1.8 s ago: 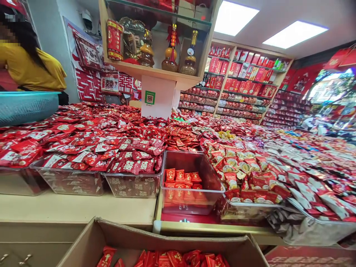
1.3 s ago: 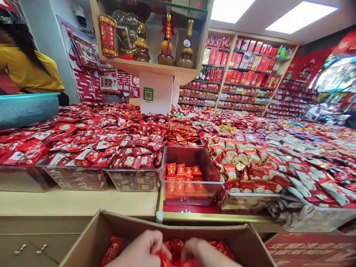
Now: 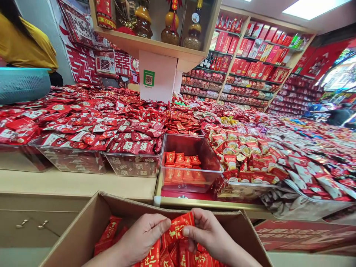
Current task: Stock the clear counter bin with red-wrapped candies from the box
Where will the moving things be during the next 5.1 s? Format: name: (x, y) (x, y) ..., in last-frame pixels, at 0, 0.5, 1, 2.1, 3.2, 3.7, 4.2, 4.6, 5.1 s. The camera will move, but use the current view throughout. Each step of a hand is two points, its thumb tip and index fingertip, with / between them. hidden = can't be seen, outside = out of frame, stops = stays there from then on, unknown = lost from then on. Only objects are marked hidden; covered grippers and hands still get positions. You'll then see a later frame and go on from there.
red-wrapped candy with gold lettering: (179, 227) (181, 157) hidden hidden hidden hidden hidden hidden hidden
red-wrapped candy with gold lettering: hidden hidden hidden (148, 224) (169, 164) hidden hidden hidden hidden
left hand: (173, 221)/(168, 242) (166, 211)/(168, 230) (164, 208)/(166, 226) (150, 195)/(155, 192) (150, 193)/(156, 198) (155, 199)/(157, 209) (155, 197)/(158, 202) (158, 199)/(159, 207) (158, 202)/(158, 211)
right hand: (180, 232)/(183, 232) (187, 158)/(189, 160) (169, 185)/(172, 182) (143, 234)/(150, 229) (173, 173)/(173, 167) (178, 180)/(175, 176) (174, 180)/(171, 177) (185, 169)/(185, 170) (176, 179)/(183, 181)

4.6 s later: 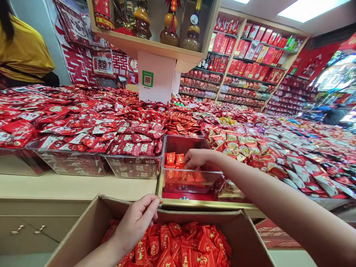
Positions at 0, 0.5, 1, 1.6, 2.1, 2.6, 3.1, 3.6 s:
red-wrapped candy with gold lettering: hidden hidden hidden hidden hidden (174, 251) (177, 216) (182, 215)
left hand: (160, 201)/(161, 209) (160, 204)/(160, 213) (161, 205)/(160, 218) (163, 211)/(164, 223) outside/(167, 256) (175, 248)/(168, 249) (174, 214)/(173, 217) (186, 235)/(181, 227)
right hand: (186, 170)/(187, 171) (178, 180)/(184, 182) (168, 179)/(177, 183) (169, 158)/(176, 166) outside/(166, 247) (169, 258)/(173, 247) (181, 216)/(180, 223) (181, 221)/(181, 216)

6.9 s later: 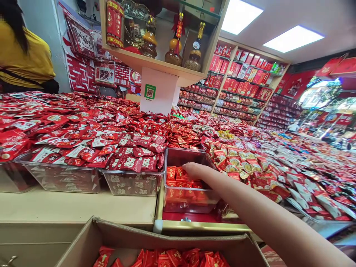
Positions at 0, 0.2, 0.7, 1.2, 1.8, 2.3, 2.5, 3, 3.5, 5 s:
right hand: (189, 179)/(184, 172) (190, 166)/(185, 162) outside outside outside outside outside outside (199, 243)/(200, 254) (199, 205)/(205, 204)

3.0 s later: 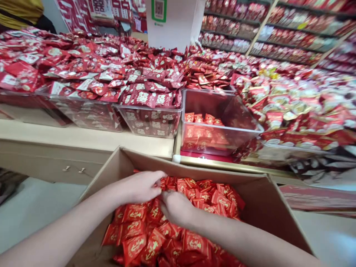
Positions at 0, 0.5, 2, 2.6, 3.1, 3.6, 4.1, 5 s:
red-wrapped candy with gold lettering: hidden hidden hidden hidden hidden (213, 170) (204, 176) hidden
left hand: (161, 191)/(166, 184) (183, 198)/(183, 170) (173, 190)/(177, 184) (170, 191)/(175, 185) (170, 190)/(174, 184) (217, 169)/(215, 151) (207, 173)/(213, 166) (193, 176)/(193, 170)
right hand: (163, 202)/(162, 203) (214, 165)/(213, 174) (215, 142)/(221, 142) (216, 134)/(223, 135) (212, 123)/(225, 128) (242, 186)/(232, 177) (217, 158)/(208, 169) (223, 129)/(221, 128)

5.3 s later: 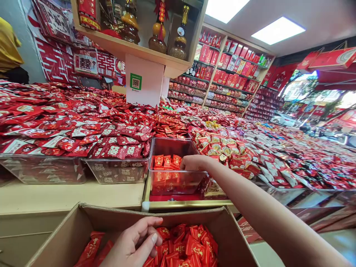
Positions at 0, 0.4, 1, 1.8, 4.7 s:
left hand: (159, 231)/(162, 222) (160, 235)/(164, 230) (167, 252)/(159, 260) (172, 263)/(173, 235) (145, 225)/(153, 220)
right hand: (183, 181)/(183, 178) (182, 177)/(186, 179) (215, 240)/(214, 247) (205, 242)/(206, 246) unknown

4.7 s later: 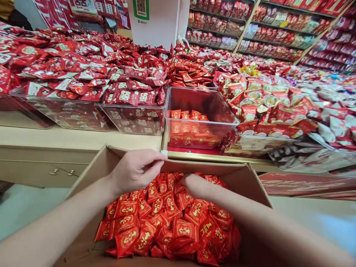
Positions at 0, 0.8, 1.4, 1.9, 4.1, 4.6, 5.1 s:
red-wrapped candy with gold lettering: hidden (173, 191) (170, 169) (174, 176) hidden hidden hidden
left hand: (160, 165)/(168, 163) (167, 174)/(173, 173) (178, 175)/(176, 164) (180, 182)/(184, 173) (167, 183)/(173, 182) (150, 186)/(153, 184) (172, 185)/(174, 179)

